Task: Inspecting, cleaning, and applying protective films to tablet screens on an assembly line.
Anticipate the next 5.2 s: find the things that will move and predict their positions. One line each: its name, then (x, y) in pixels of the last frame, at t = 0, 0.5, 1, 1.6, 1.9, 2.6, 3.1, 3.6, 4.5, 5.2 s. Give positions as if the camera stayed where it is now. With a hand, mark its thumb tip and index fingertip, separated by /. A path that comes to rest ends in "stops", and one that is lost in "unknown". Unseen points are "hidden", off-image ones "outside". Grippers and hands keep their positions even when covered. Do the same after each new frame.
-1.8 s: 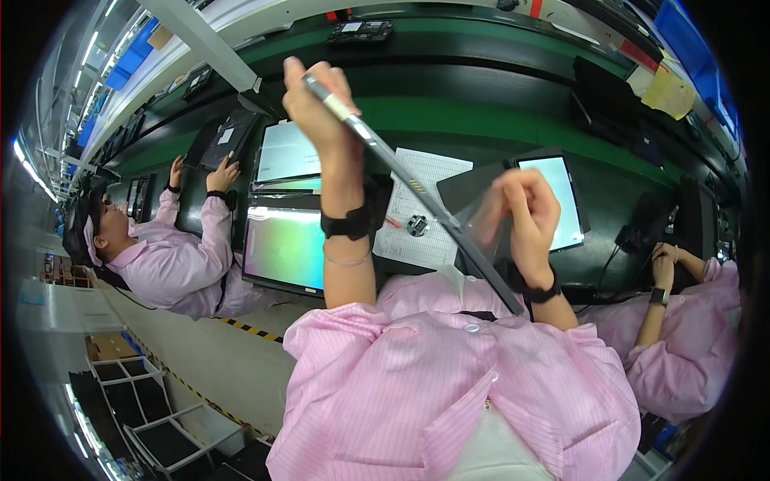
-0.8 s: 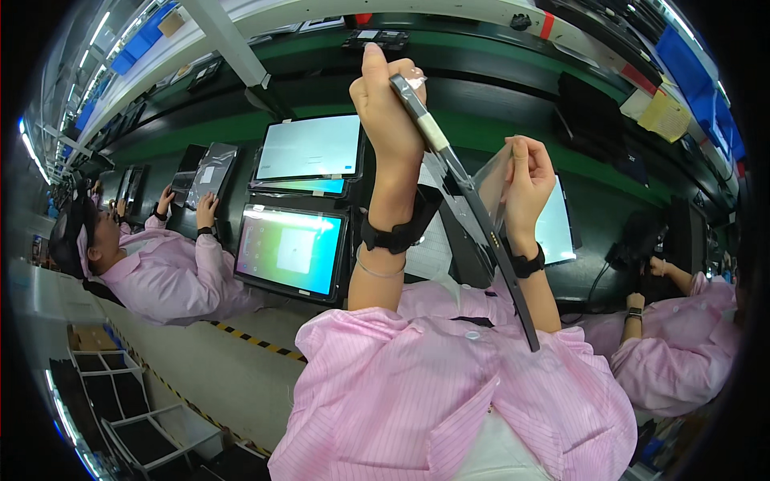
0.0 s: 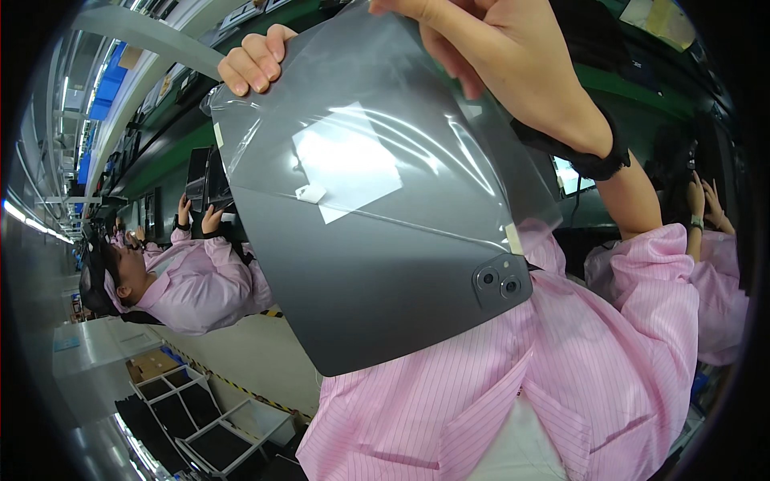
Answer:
grey tablet in clear film: (373, 210) (374, 179) (333, 177) (462, 56) (478, 111) (530, 104) (500, 124) (510, 156) stops
tablet with lit Acer screen: hidden hidden (614, 25) (614, 25) (614, 25) (614, 25) (614, 25) (614, 25) (582, 32) (382, 73)
left hand: (234, 102)/(240, 94) (239, 96)/(259, 90) (216, 117)/(252, 129) (215, 138)/(373, 76) (368, 165)/(356, 113) (446, 141)/(410, 144) (454, 116)/(442, 103) (474, 157)/(458, 156) (476, 171)/(468, 168) (470, 202)/(461, 197)
right hand: outside/(394, 8) (445, 25)/(427, 34) (488, 200)/(483, 183) (513, 131)/(528, 96) (526, 143)/(564, 135) (558, 144)/(571, 133) (525, 121)/(528, 114) (527, 133)/(539, 134) (602, 65)/(614, 76) (477, 88)/(475, 80)

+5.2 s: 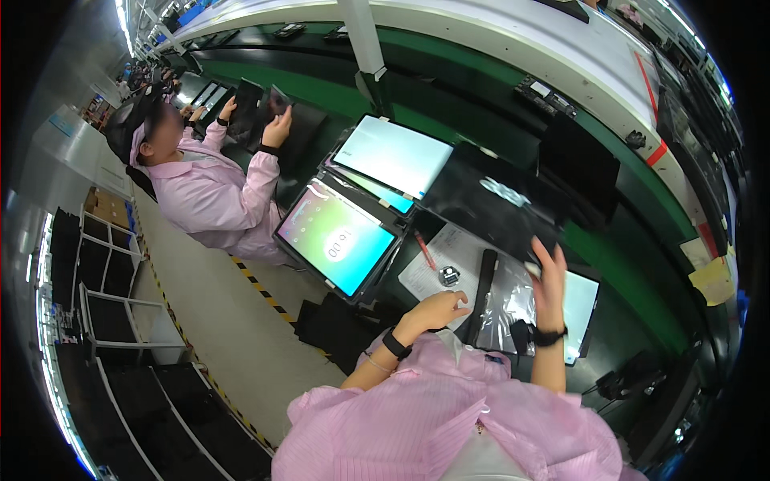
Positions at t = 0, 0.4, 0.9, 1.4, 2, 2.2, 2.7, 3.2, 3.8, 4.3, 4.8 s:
grey tablet in clear film: (575, 315) (575, 315) (575, 315) (591, 322) (583, 291) (576, 296) (573, 284) (585, 304) (582, 310) (565, 328) (575, 362)
tablet with lit Acer screen: (496, 198) (400, 157) (412, 159) stops
left hand: (467, 313)/(463, 304) (443, 317)/(443, 305) (462, 322)/(463, 312) (474, 317)/(478, 307) (571, 294)/(575, 269) (555, 290)/(561, 261) (542, 257)/(549, 217) (488, 330)/(515, 276) (435, 368)/(447, 285) (526, 269)/(529, 259) (549, 348)/(538, 355)
right hand: (539, 244)/(542, 235) (422, 178)/(433, 186) (569, 314)/(599, 313) (590, 333)/(600, 338) (561, 328)/(572, 334) (559, 325)/(571, 326) (607, 296)/(607, 280) (617, 299)/(614, 288) (614, 303)/(610, 295) (590, 339)/(593, 319) (594, 273)/(568, 301)

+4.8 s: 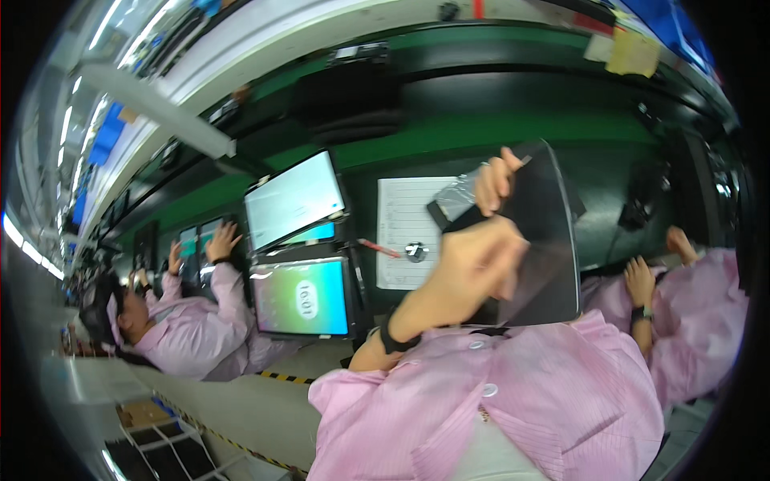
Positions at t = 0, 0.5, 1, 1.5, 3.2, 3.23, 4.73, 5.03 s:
grey tablet in clear film: (535, 240) (539, 255) (531, 249) (534, 224) (402, 201) (397, 206) (358, 270) (349, 269)
left hand: (512, 246)/(510, 260) (419, 212)/(423, 236) (400, 196)/(406, 221) (413, 195)/(419, 217) (251, 196)/(295, 191) (242, 200)/(291, 191) (231, 181)/(244, 175) (239, 193)/(243, 184)
right hand: (512, 149)/(508, 191) (509, 136)/(525, 188) (517, 118)/(539, 177) (523, 120)/(524, 169) (530, 216)/(531, 211) (528, 217)/(528, 214) (369, 40)/(368, 53) (361, 44)/(355, 55)

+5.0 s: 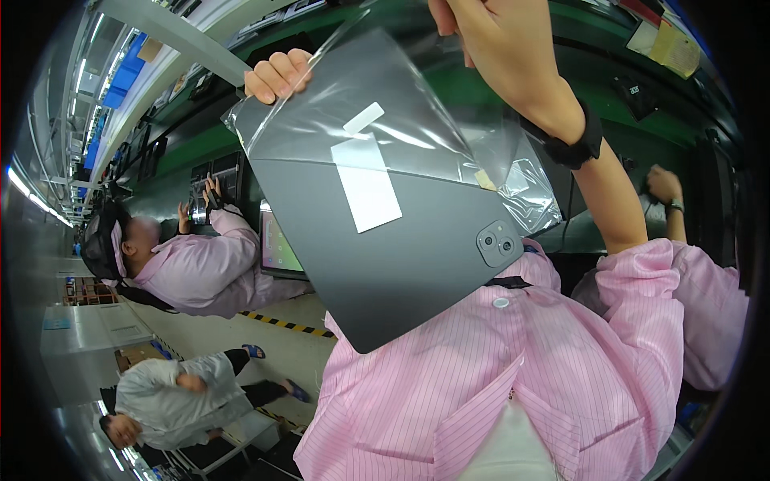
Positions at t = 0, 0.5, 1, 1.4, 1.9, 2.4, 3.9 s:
grey tablet in clear film: (375, 192) (384, 179) (396, 167) (405, 168) (431, 146) (483, 155) (568, 167)
black foam mat: (559, 186) (559, 186) (559, 186) (559, 186) (559, 186) (559, 186) (543, 175)
left hand: (264, 110)/(271, 100) (267, 101)/(290, 95) (294, 134)/(309, 126) (312, 137)/(324, 128) (343, 132)/(350, 124) (351, 218)/(391, 189) (503, 220)/(474, 216)
right hand: outside (460, 274)/(453, 271) (538, 187)/(505, 126) (531, 189)/(500, 175) (531, 160)/(507, 101) (574, 94)/(550, 93) (577, 156)/(590, 154)

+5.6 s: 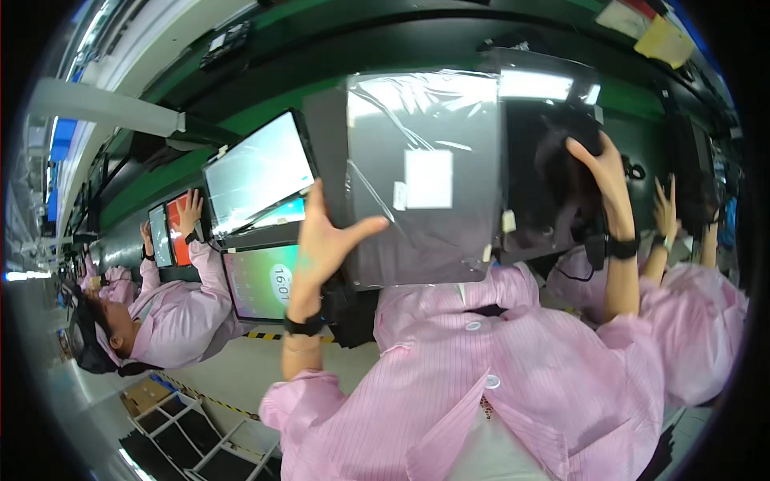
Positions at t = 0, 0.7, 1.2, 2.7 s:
grey tablet in clear film: (422, 178) (378, 201) (396, 202) (299, 82)
grey tablet in clear film: (550, 156) (520, 206) (537, 187) (383, 84)
black foam mat: (496, 180) (448, 228) (479, 207) (347, 95)
left hand: (384, 221)/(340, 179) (326, 182)/(331, 204) (344, 206)/(333, 196) (334, 104)/(325, 99)
right hand: (575, 150)/(586, 133) (530, 176)/(533, 197) (551, 157)/(553, 177) (393, 55)/(414, 48)

